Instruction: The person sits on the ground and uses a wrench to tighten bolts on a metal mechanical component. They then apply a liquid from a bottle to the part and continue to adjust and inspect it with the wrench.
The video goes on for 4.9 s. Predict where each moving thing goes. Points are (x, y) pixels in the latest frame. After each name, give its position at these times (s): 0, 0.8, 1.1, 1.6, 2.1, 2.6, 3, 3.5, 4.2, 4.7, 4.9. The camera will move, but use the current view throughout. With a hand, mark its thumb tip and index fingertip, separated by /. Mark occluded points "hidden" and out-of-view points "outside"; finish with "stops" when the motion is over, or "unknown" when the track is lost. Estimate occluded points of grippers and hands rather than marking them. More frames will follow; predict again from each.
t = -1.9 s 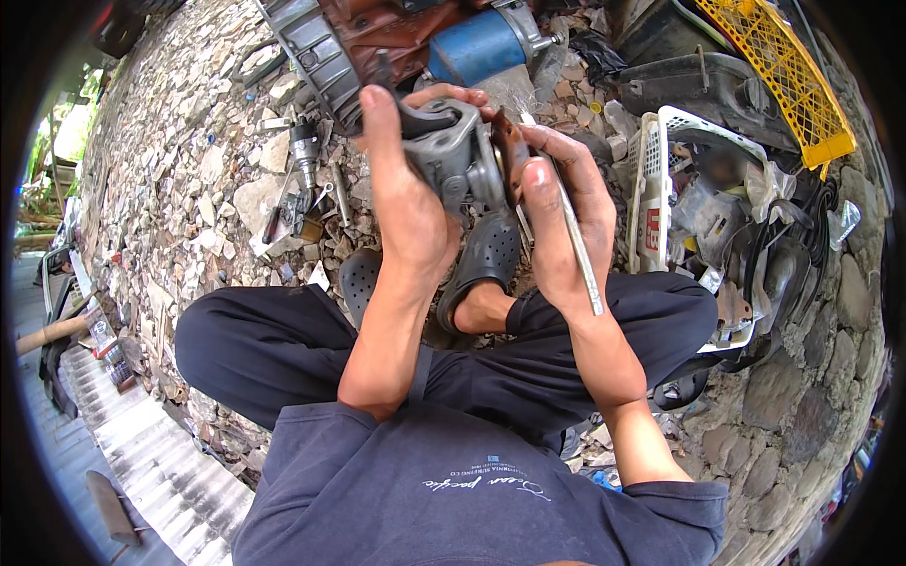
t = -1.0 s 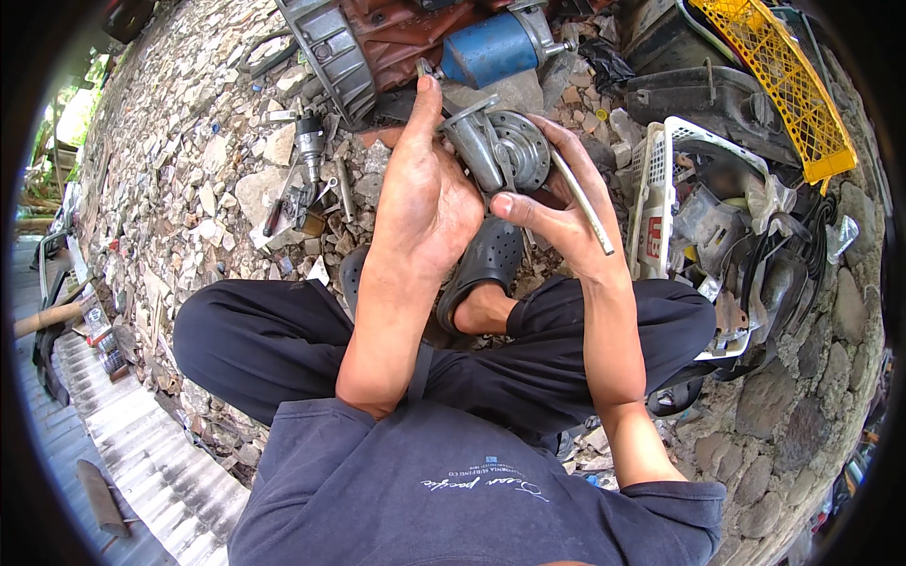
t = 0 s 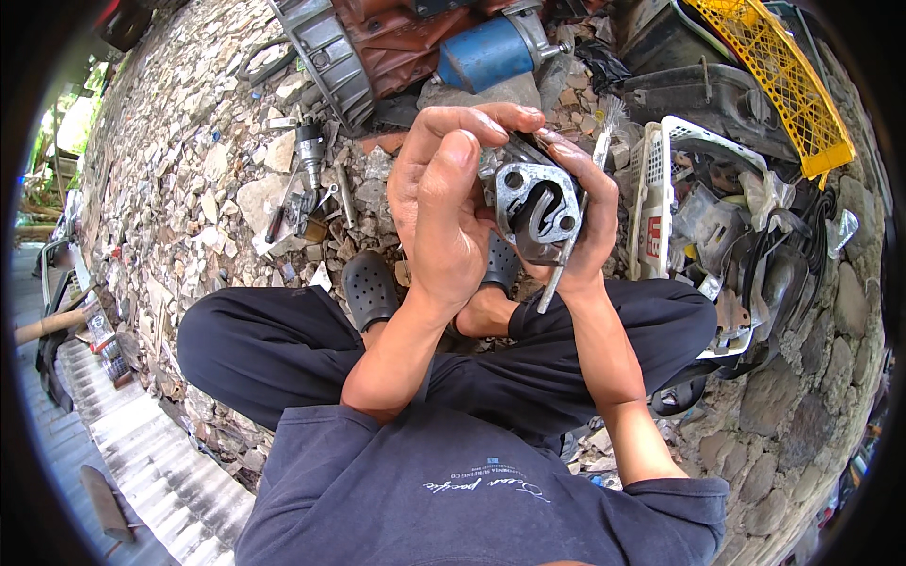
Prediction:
gray metal fuel pump with lever: (535, 202) (517, 143) (453, 183) (369, 172) (368, 170) (354, 155) (376, 139) (391, 139) (430, 150) stops
thin metal-handled brush: (575, 219) (544, 186) (492, 190) (447, 239) (426, 229) (426, 229) (426, 229) (426, 229) hidden hidden hidden
plastic bottle with red cap: hidden (427, 143) (427, 143) (427, 143) (430, 138) (430, 112) (514, 178) (531, 180) (568, 120) (512, 154) (503, 176)
left hand: (451, 139)/(495, 136) (539, 162)/(518, 125) (432, 156)/(457, 163) (339, 158)/(376, 142) (335, 155)/(375, 140) (310, 145)/(358, 122) (343, 128)/(374, 113) (374, 118)/(387, 109) (373, 119)/(427, 111) (341, 126)/(432, 125) (344, 124)/(428, 128)
right hand: (498, 211)/(555, 149) (499, 170)/(534, 135) (472, 180)/(474, 164) (464, 233)/(462, 209) (428, 134)/(448, 126) (457, 95)/(478, 97) (524, 166)/(541, 160) (512, 191)/(539, 178) (547, 144)/(580, 117) (547, 204)/(563, 123) (547, 221)/(552, 135)

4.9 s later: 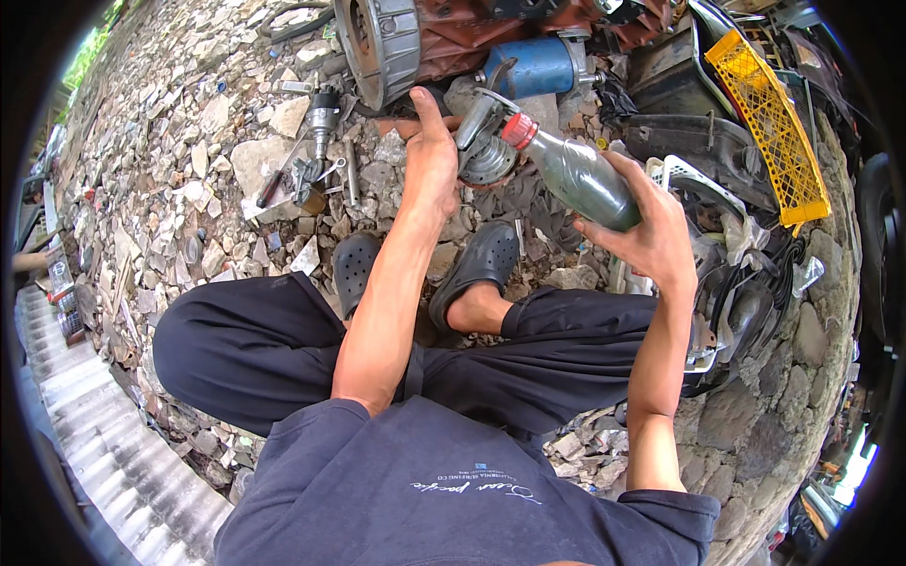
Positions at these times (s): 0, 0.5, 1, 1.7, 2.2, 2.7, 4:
gray metal fuel pump with lever: (484, 143) (489, 148) (488, 148) (495, 147) (494, 144) (487, 145) (506, 156)
plastic bottle with red cap: (578, 175) (583, 170) (582, 185) (582, 180) (607, 173) (590, 192) (601, 199)
left hand: (410, 92)/(474, 120) (431, 99)/(500, 125) (427, 102)/(502, 127) (432, 106)/(495, 131) (470, 123)/(496, 124) (460, 127)/(493, 130) (507, 143)/(495, 130)
right hand: (585, 224)/(604, 153) (621, 213)/(613, 138) (625, 225)/(613, 149) (621, 223)/(614, 148) (641, 225)/(643, 144) (626, 240)/(618, 161) (644, 247)/(632, 170)

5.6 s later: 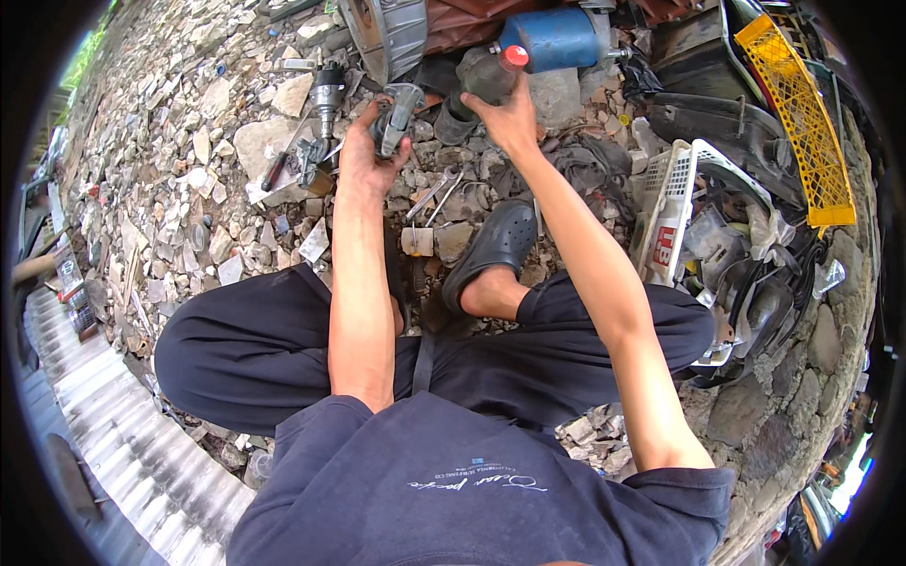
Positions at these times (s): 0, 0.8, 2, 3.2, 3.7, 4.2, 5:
gray metal fuel pump with lever: (395, 119) (400, 109) (467, 92) (445, 119) (455, 108) (438, 119) (475, 124)
thin metal-handled brush: (443, 201) (443, 201) (661, 141) (669, 200) (630, 198) (530, 219) (561, 192)
plastic bottle with red cap: (488, 81) (478, 100) stops
left hand: (371, 103)/(385, 106) (375, 100)/(402, 92) (397, 72)/(459, 75) (416, 65)/(454, 74) (422, 55)/(460, 68) (406, 70)/(430, 76) (453, 77)/(472, 88)
right hand: (463, 98)/(504, 70) (454, 170)/(454, 150) (657, 134)/(638, 98) (619, 124)/(606, 105) (574, 134)/(574, 108) (479, 160)/(479, 143) (508, 158)/(501, 143)

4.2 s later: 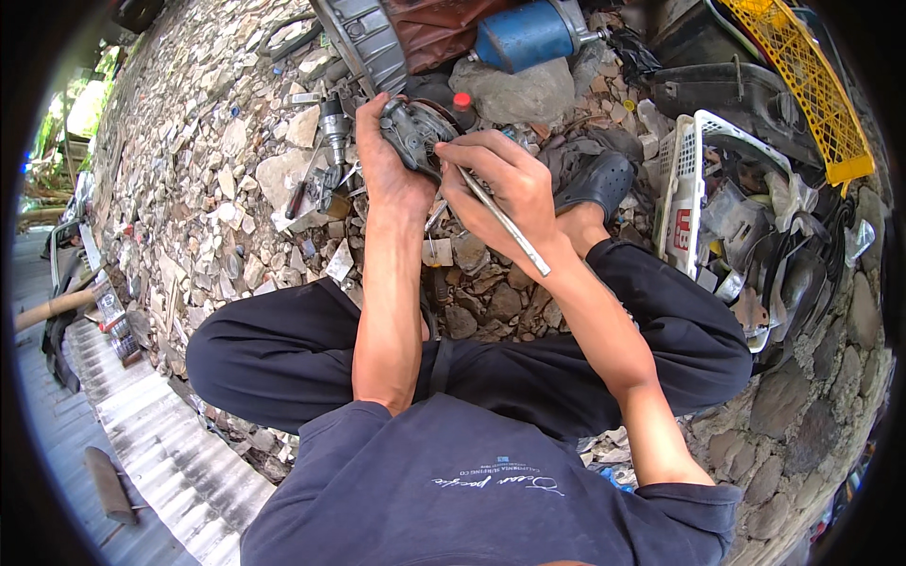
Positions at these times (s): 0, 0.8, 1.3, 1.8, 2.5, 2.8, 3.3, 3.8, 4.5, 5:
gray metal fuel pump with lever: (416, 134) (455, 134) (452, 133) (455, 136) (451, 143) (460, 142) (465, 141) (468, 146) (485, 133) (501, 125)
thin metal-handled brush: (498, 216) (529, 186) (590, 211) (549, 217) (541, 224) (543, 202) (523, 219) (622, 191) (545, 202) (569, 214)
left hand: (378, 95)/(402, 97) (425, 93)/(445, 100) (411, 87)/(435, 92) (419, 84)/(438, 90) (413, 96)/(429, 99) (423, 97)/(440, 101) (444, 96)/(464, 108) (439, 97)/(465, 109) (418, 72)/(480, 90) (534, 169)/(505, 103)
right hand: (452, 167)/(446, 152) (482, 161)/(473, 148) (528, 150)/(526, 131) (493, 170)/(490, 150) (487, 187)/(481, 172) (492, 178)/(484, 165) (492, 182)/(481, 170) (551, 147)/(543, 128) (487, 194)/(537, 119) (522, 186)/(560, 119)

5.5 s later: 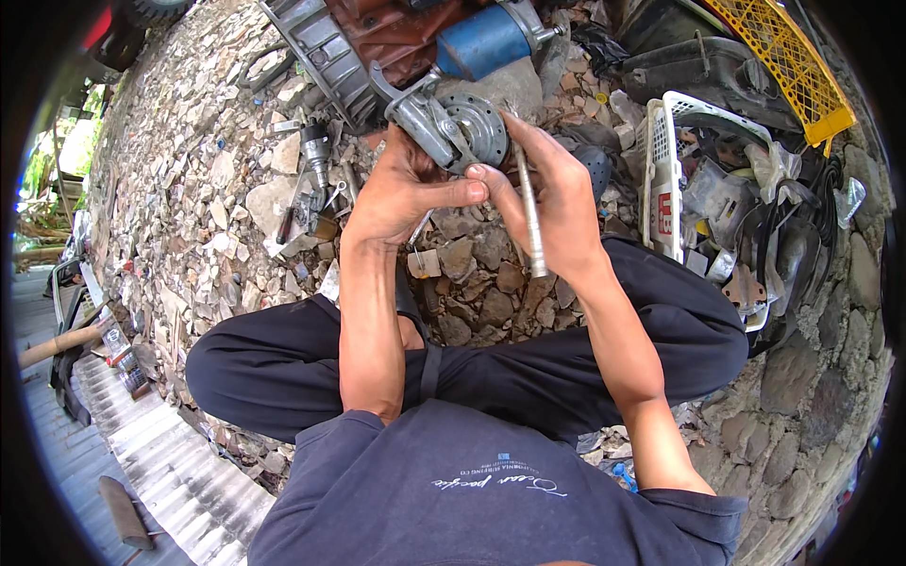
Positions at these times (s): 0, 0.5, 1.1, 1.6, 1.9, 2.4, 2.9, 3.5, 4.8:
gray metal fuel pump with lever: (453, 130) (467, 134) (460, 129) (447, 126) (448, 126) (448, 127) (478, 152) (487, 156) (490, 156)
thin metal-handled brush: (528, 201) (566, 189) (625, 160) (605, 168) (579, 185) (570, 193) (593, 170) (609, 159) (629, 164)
left hand: (482, 189)/(454, 114) (494, 175)/(484, 126) (494, 162)/(482, 130) (495, 167)/(484, 129) (494, 171)/(487, 135) (483, 170)/(470, 136) (490, 203)/(492, 161) (483, 204)/(494, 167) (502, 210)/(501, 153)
right hand: (481, 172)/(504, 113) (510, 145)/(506, 138) (600, 108)/(555, 105) (539, 141)/(535, 125) (512, 154)/(506, 131) (504, 165)/(497, 145) (532, 150)/(524, 134) (542, 157)/(528, 145) (567, 151)/(552, 139)

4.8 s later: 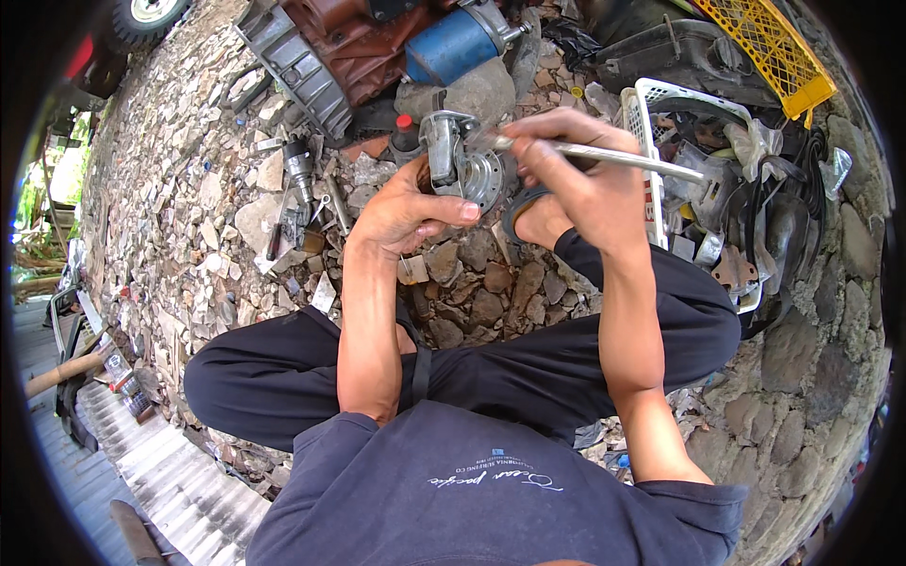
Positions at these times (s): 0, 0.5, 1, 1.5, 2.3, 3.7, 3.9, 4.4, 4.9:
gray metal fuel pump with lever: (459, 158) (448, 153) (439, 148) (445, 148) (467, 152) (527, 167) (537, 171) (533, 183) (523, 194)
thin metal-handled brush: (592, 153) (549, 191) (534, 184) (550, 176) (596, 145) (585, 129) (588, 131) (588, 138) (596, 153)
left hand: (473, 211)/(470, 155) (477, 195)/(432, 154) (468, 185)/(423, 152) (479, 191)/(438, 149) (498, 204)/(441, 137) (511, 209)/(495, 148) (520, 217)/(508, 157) (495, 155)/(501, 181) (504, 163)/(498, 196)
right hand: (527, 147)/(512, 137) (488, 170)/(478, 153) (483, 178)/(467, 162) (497, 164)/(483, 152) (548, 96)/(532, 86) (623, 92)/(544, 117) (620, 90)/(554, 119) (600, 105)/(551, 123) (574, 102)/(548, 128)

